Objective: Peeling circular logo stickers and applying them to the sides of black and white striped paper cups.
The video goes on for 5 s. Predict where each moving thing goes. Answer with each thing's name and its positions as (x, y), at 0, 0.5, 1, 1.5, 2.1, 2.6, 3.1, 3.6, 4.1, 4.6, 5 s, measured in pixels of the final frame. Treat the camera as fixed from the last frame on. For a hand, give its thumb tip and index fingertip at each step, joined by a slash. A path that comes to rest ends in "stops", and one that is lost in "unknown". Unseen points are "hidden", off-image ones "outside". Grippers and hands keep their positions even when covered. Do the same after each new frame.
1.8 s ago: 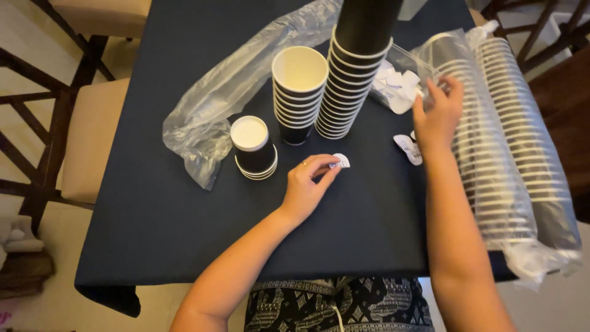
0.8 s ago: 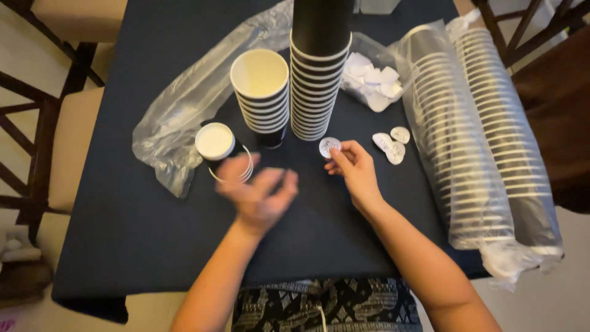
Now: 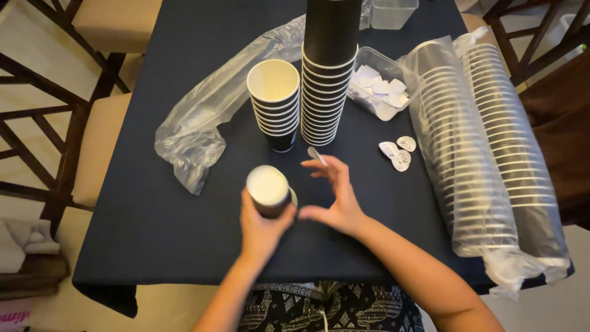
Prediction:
black paper cup: (270, 192) (320, 225) (343, 160) (318, 175) (320, 168) (316, 170) stops
black paper cup: (281, 203) (314, 258) (233, 172) (237, 175) stops
black paper cup: hidden (315, 269) (244, 198) (249, 192) stops
round white logo sticker: (316, 155) (304, 175) (393, 125) (337, 207) (356, 152) (333, 171) (339, 161) (324, 175) stops
left hand: (297, 208)/(257, 181) (325, 267)/(311, 211) (259, 201)/(217, 177) (291, 172)/(324, 174) (323, 186)/(323, 164) (318, 175)/(322, 164) (317, 174)/(321, 164) (316, 174)/(321, 169) (324, 180)/(319, 169) (326, 181)/(314, 166) (320, 172)/(318, 173)
right hand: (299, 216)/(321, 158) (329, 240)/(306, 177) (332, 174)/(393, 133) (303, 227)/(338, 200) (372, 155)/(364, 150) (328, 175)/(337, 169) (341, 162)/(343, 144) (326, 177)/(343, 138) (327, 182)/(347, 140) stops

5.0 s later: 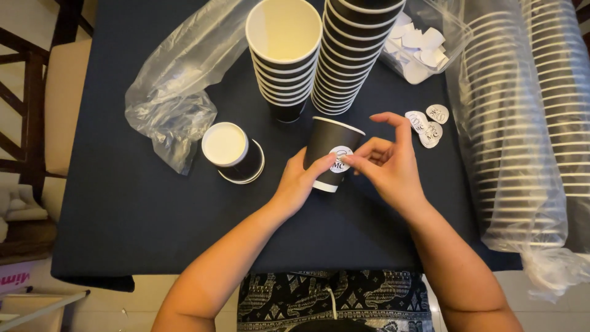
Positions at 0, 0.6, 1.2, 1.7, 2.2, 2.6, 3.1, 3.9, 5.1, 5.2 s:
black paper cup: (331, 153) (326, 148) outside (279, 31) stops
black paper cup: (231, 151) (231, 151) (231, 151) (231, 151) (239, 145) (240, 130) stops
round white logo sticker: (339, 159) (331, 148) outside hidden hidden hidden hidden hidden hidden hidden
round white logo sticker: hidden hidden hidden hidden (376, 121) (365, 131) (331, 139) (327, 137) stops
round white logo sticker: (416, 121) (416, 121) (416, 121) (407, 125) (397, 127) (388, 129) stops
left hand: (337, 155)/(332, 153) (328, 144)/(333, 149) (281, 27)/outside (312, 84)/(215, 10) (261, 159)/(222, 124) (319, 179)/(312, 160) (329, 141)/(334, 126) (336, 142)/(332, 126) stops
right hand: (344, 161)/(374, 119) (352, 141)/(365, 123) (368, 134)/(374, 117) (381, 134)/(382, 114) (375, 132)/(377, 117) (364, 136)/(364, 144) (338, 151)/(340, 141) (340, 141)/(336, 138) stops

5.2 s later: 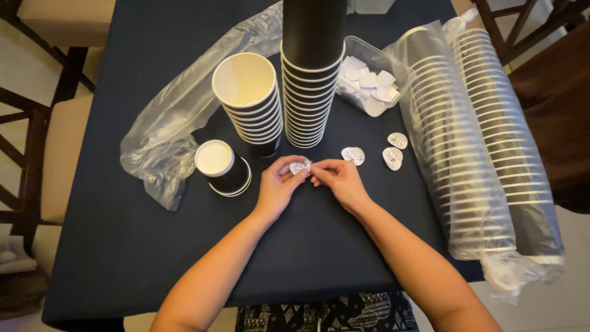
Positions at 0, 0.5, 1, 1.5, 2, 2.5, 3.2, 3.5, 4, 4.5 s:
round white logo sticker: (300, 167) (300, 168) (301, 167) (302, 167) (301, 167) (301, 167) (303, 170) (299, 166) (291, 159) (310, 170)
left hand: (307, 171)/(304, 156) (307, 171)/(304, 157) (309, 172)/(305, 157) (308, 173)/(305, 157) (307, 172)/(304, 156) (309, 172)/(306, 157) (312, 175)/(305, 165) (315, 176)/(314, 174) (287, 159)/(289, 155) (305, 176)/(298, 163)
right hand: (313, 170)/(310, 166) (313, 170)/(308, 166) (314, 170)/(310, 166) (313, 169)/(310, 165) (313, 170)/(310, 167) (314, 170)/(310, 166) (315, 174)/(312, 170) (313, 173)/(311, 170) (356, 129)/(355, 132) (369, 105)/(384, 104)

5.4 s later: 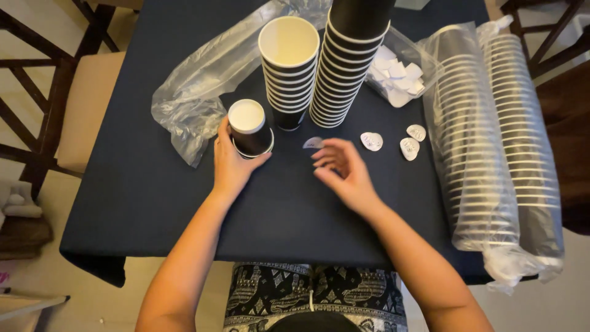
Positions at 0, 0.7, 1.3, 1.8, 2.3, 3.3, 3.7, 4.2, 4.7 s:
black paper cup: (250, 126) (312, 171) (361, 147) (326, 163) (334, 160) (325, 151) (327, 152) stops
black paper cup: (254, 155) (275, 176) (251, 151) (250, 145) stops
round white logo sticker: (313, 143) (342, 140) (426, 127) (347, 192) (368, 152) (340, 157) (336, 159) (337, 159) (332, 161)
left hand: (268, 158)/(226, 115) (288, 191)/(284, 147) (259, 174)/(233, 141) (299, 166)/(315, 167) (332, 161)/(335, 144) (327, 151)/(314, 130) (321, 148)/(314, 131) (334, 161)/(316, 135) (326, 158)/(316, 134)
right hand: (315, 172)/(324, 141) (309, 194)/(352, 142) (349, 173)/(437, 139) (323, 187)/(334, 167) (375, 148)/(380, 150) (340, 159)/(362, 138) (336, 161)/(362, 144) (336, 162)/(360, 147) (338, 158)/(351, 148)

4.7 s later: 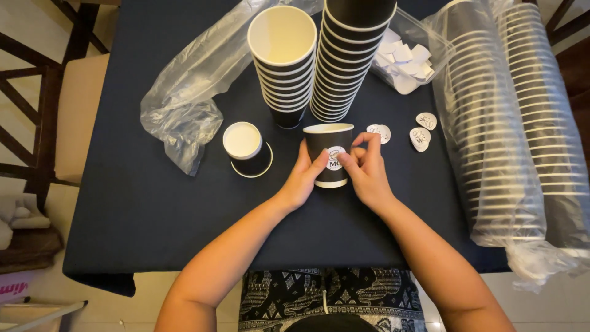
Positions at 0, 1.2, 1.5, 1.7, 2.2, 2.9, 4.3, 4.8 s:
black paper cup: (329, 155) (290, 26) stops
round white logo sticker: hidden (364, 136) (344, 148) (341, 152) (335, 149) stops
round white logo sticker: (378, 134) (367, 135) (350, 140) (348, 141) (391, 131) stops
round white logo sticker: hidden hidden (358, 136) (359, 133) (369, 137) (384, 142) stops
left hand: (330, 155)/(318, 130) (350, 143)/(357, 129) (340, 153)/(344, 135) (337, 155)/(338, 130) (337, 151)/(335, 132) (344, 153)/(341, 142) stops
right hand: (342, 154)/(356, 143) (353, 145)/(364, 122) (351, 144)/(352, 123) (356, 141)/(358, 124) (346, 152)/(347, 145) (347, 153)/(344, 152) stops

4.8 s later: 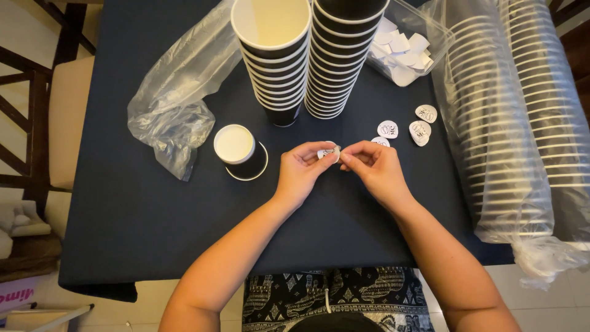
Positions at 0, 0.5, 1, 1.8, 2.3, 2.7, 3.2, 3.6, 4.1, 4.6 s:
black paper cup: (240, 151) (240, 151) (240, 151) (240, 151) (240, 151) (266, 163) (359, 141) (345, 143) (341, 142) (340, 142)
round white logo sticker: (328, 153) (333, 150) (337, 146) (331, 137) (366, 130) (367, 134) (413, 116) (411, 148) (362, 169) (360, 146)
left hand: (338, 156)/(334, 144) (342, 158)/(335, 149) (330, 148)/(329, 146) (330, 152)/(328, 147) (275, 139)/(227, 135) (262, 159)/(233, 130) (325, 138)/(341, 124) (311, 135)/(331, 131) (350, 162)/(331, 129) (328, 145)/(332, 129)
right hand: (342, 156)/(340, 152) (343, 154)/(344, 153) (351, 149)/(349, 148) (354, 142)/(349, 141) (369, 131)/(370, 130) (360, 137)/(374, 132) (410, 119)/(411, 111) (402, 147)/(404, 138) (359, 175)/(358, 140) (371, 149)/(372, 145)

